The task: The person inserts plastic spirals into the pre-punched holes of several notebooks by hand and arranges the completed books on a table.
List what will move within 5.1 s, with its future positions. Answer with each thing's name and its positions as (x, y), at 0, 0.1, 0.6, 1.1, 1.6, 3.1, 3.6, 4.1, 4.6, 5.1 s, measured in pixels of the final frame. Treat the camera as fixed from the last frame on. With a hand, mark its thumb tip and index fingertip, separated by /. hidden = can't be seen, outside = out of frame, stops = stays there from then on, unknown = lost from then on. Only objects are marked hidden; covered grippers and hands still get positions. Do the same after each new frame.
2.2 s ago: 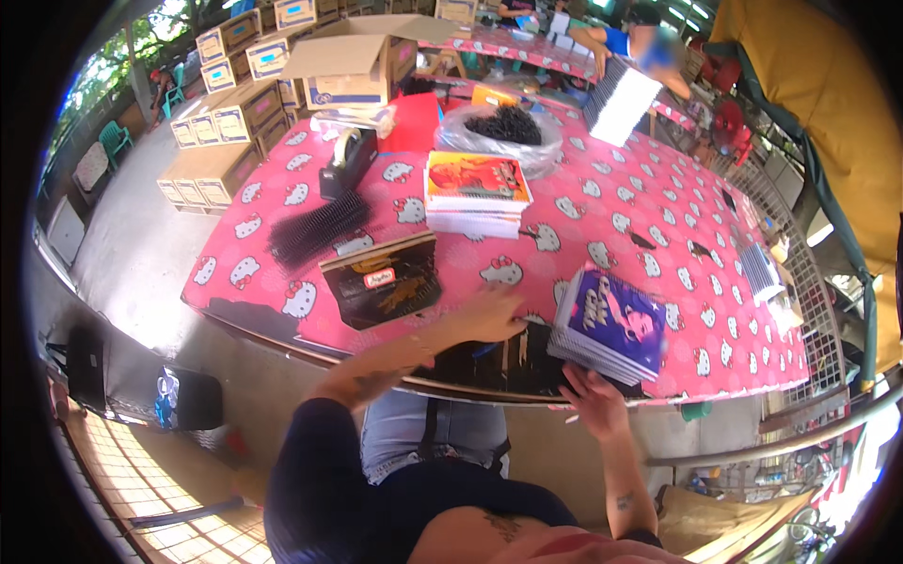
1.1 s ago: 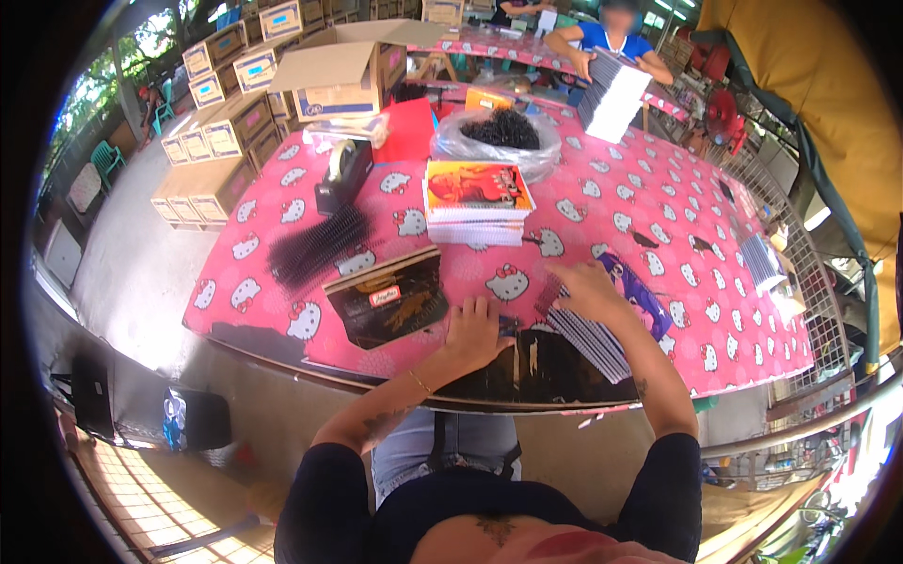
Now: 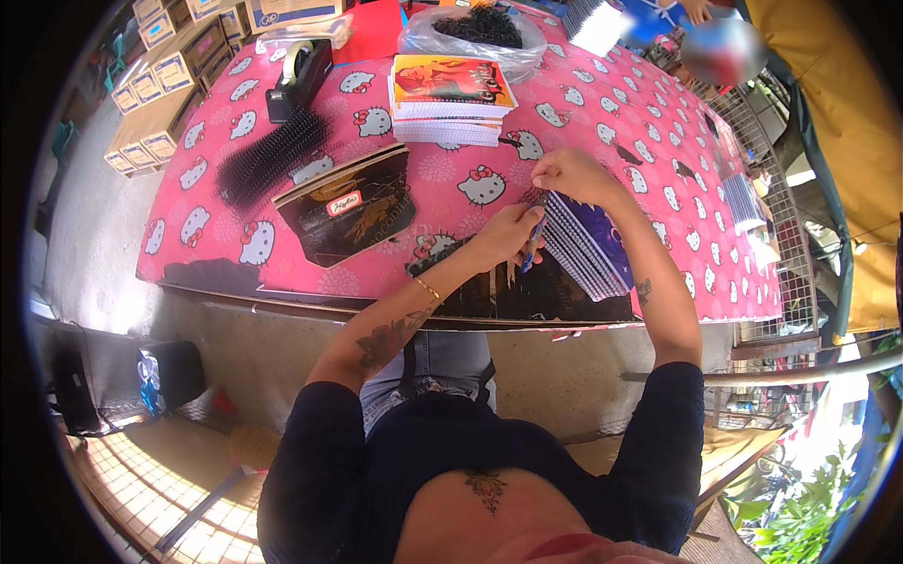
blue-handled pliers: (533, 237) (536, 238) (532, 243) (531, 244) (528, 247) (527, 256) (524, 251) (520, 257) stops
left hand: (540, 207)/(542, 226) (545, 207)/(546, 226) (538, 209)/(539, 227) (541, 212)/(541, 227) (541, 212)/(540, 230) (533, 229)/(534, 244) (535, 219)/(535, 235) (532, 227)/(531, 243) stops
right hand: (538, 184)/(539, 182) (540, 182)/(540, 179) (535, 190)/(533, 182) (536, 187)/(534, 182) (537, 183)/(534, 179) (524, 193)/(536, 183) (528, 199)/(538, 189) (524, 192)/(534, 184) (522, 196)/(534, 191) (520, 204)/(531, 193)

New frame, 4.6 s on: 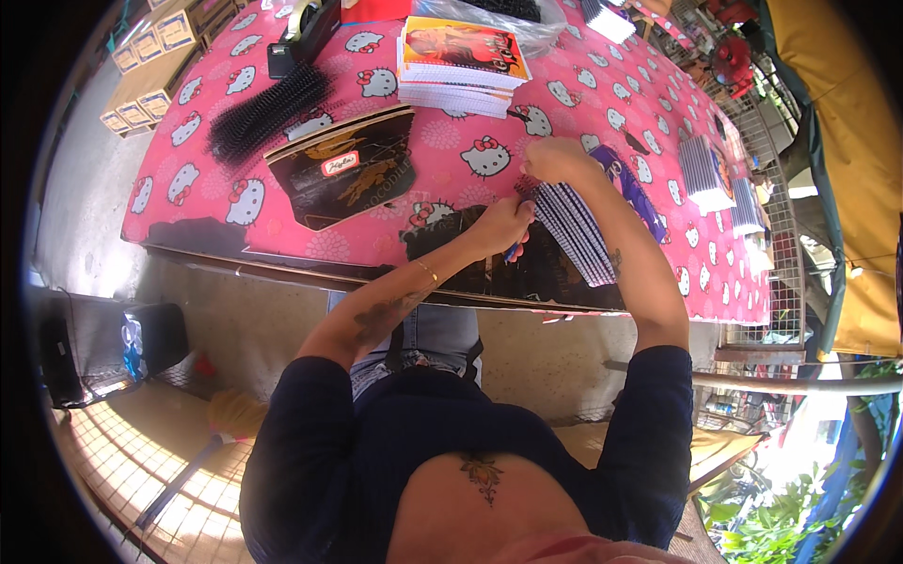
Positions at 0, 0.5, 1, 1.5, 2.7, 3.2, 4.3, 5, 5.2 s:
blue-handled pliers: (518, 233) (517, 237) (521, 239) (521, 240) (520, 200) (521, 204) (518, 211) (513, 218) (512, 216)
left hand: (532, 204)/(528, 220) (532, 206)/(529, 224) (528, 210)/(525, 229) (523, 211)/(522, 228) (528, 195)/(527, 194) (526, 205)/(515, 188) (517, 203)/(515, 215) (508, 196)/(513, 211) (508, 196)/(513, 212)
right hand: (524, 170)/(536, 166) (521, 178)/(533, 168) (526, 175)/(525, 170) (518, 179)/(518, 176) (548, 132)/(556, 127) stops

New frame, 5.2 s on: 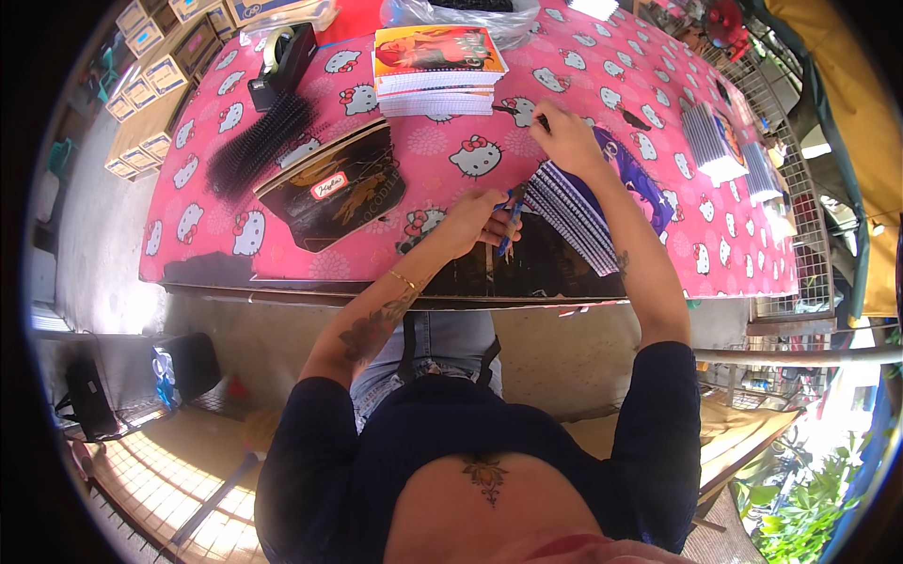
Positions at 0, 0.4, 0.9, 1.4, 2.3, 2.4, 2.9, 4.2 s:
left hand: (503, 194)/(512, 209) (507, 202)/(507, 210) (505, 206)/(501, 215) (505, 201)/(500, 206) (503, 204)/(505, 219) (503, 203)/(505, 218) (508, 211)/(502, 217) (485, 200)/(474, 164)

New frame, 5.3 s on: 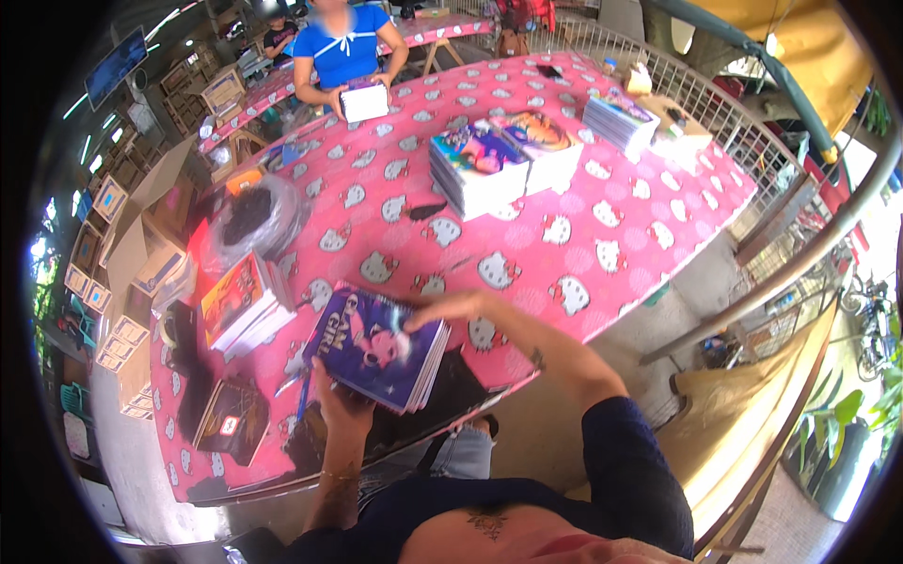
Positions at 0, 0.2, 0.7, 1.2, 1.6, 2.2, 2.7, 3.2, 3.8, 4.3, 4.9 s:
stack of dark purple spiral notebooks: (375, 345) (378, 333) (387, 316) (565, 123) (587, 110) (581, 127) stops
stack of rainbow-cover spiral notebooks: (364, 100) (364, 100) (364, 100) (364, 100) (364, 100) (364, 100) (364, 100) (364, 100) (364, 100) (364, 100) (417, 214)
left hand: (314, 359)/(356, 350) (309, 341)/(350, 328) (339, 325)/(354, 314) (525, 106)/(536, 114) (576, 86)/(571, 96) (559, 181)/(546, 182) (541, 233)/(531, 237) (541, 218)/(531, 223) (344, 244)/(342, 259) (359, 218)/(379, 229) (361, 202)/(382, 217)
right hand: (408, 325)/(394, 308) (408, 329)/(400, 301) (430, 294)/(416, 284) (635, 93)/(596, 111) (611, 106)/(595, 112) (609, 89)/(602, 93) (619, 117)/(609, 127) (628, 114)/(612, 129) (603, 220)/(598, 211) (547, 283)/(549, 259) (451, 232)/(453, 231)

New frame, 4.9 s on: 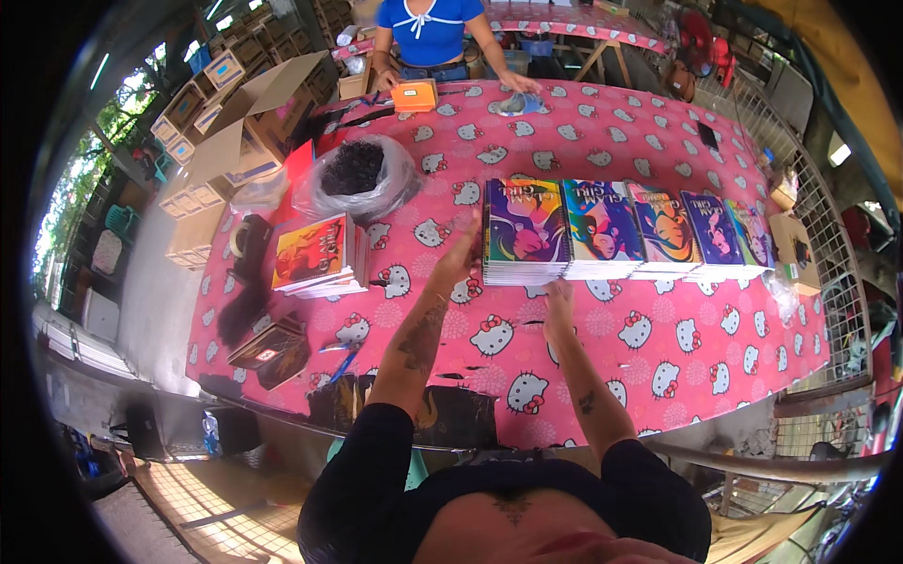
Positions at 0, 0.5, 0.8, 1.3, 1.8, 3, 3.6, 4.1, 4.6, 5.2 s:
stack of rainbow-cover spiral notebooks: (526, 228) (503, 251) (467, 337) (532, 395) (727, 355) (763, 326) (763, 326) (757, 326) (748, 315) (751, 321)
left hand: (475, 213)/(490, 229) (462, 257)/(468, 260) (432, 344)/(442, 336) (502, 405)/(491, 378) (703, 364)/(686, 338) (703, 338)/(691, 321) (702, 353)/(694, 332) (741, 322)/(715, 309) (743, 311)/(714, 301) (454, 362)/(439, 345)
right hand: (546, 281)/(549, 277) (544, 280)/(547, 280) (515, 351)/(528, 337) (558, 391)/(557, 358) (736, 362)/(726, 345) (778, 248)/(759, 248) (745, 241)/(738, 236) (774, 303)/(760, 296) (761, 296)/(751, 293) (680, 345)/(674, 341)

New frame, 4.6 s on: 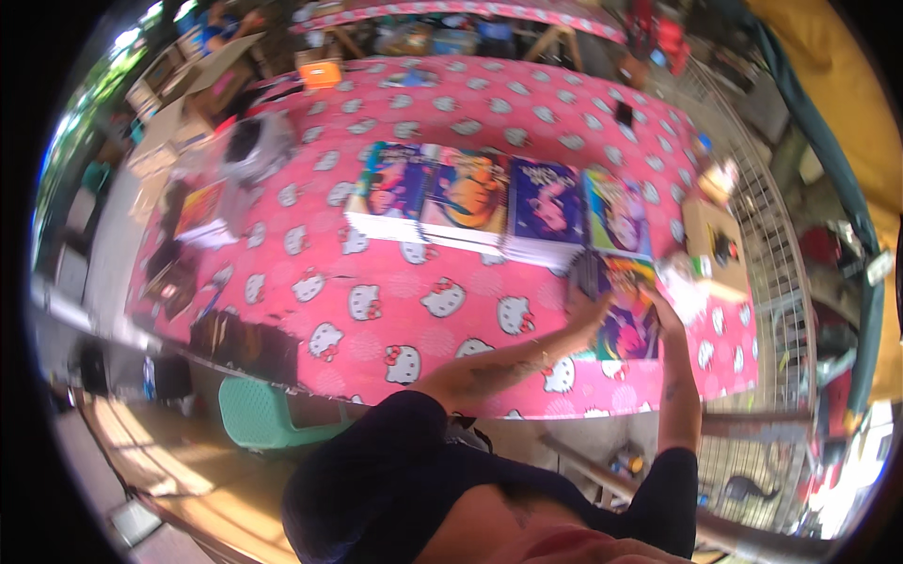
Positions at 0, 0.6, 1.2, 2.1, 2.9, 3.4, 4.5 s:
blue-handled pliers: (214, 292) (214, 292) (214, 292) (214, 292) (181, 315) (132, 279) (116, 290)
black and brown binding stand with red label: (171, 286) (171, 286) (171, 286) (197, 279) (185, 282) stops
left hand: (610, 298)/(580, 283) (280, 302)/(271, 286) (169, 291)/(151, 273) (232, 327)/(231, 308) (200, 318)/(199, 311) (150, 279)/(145, 277) (176, 223)/(176, 216)
right hand: (643, 285)/(635, 281) (483, 317)/(482, 313) (285, 388)/(267, 363) (287, 361)/(297, 330) (300, 350)/(301, 328) (290, 333)/(296, 312) (182, 285)/(185, 272)

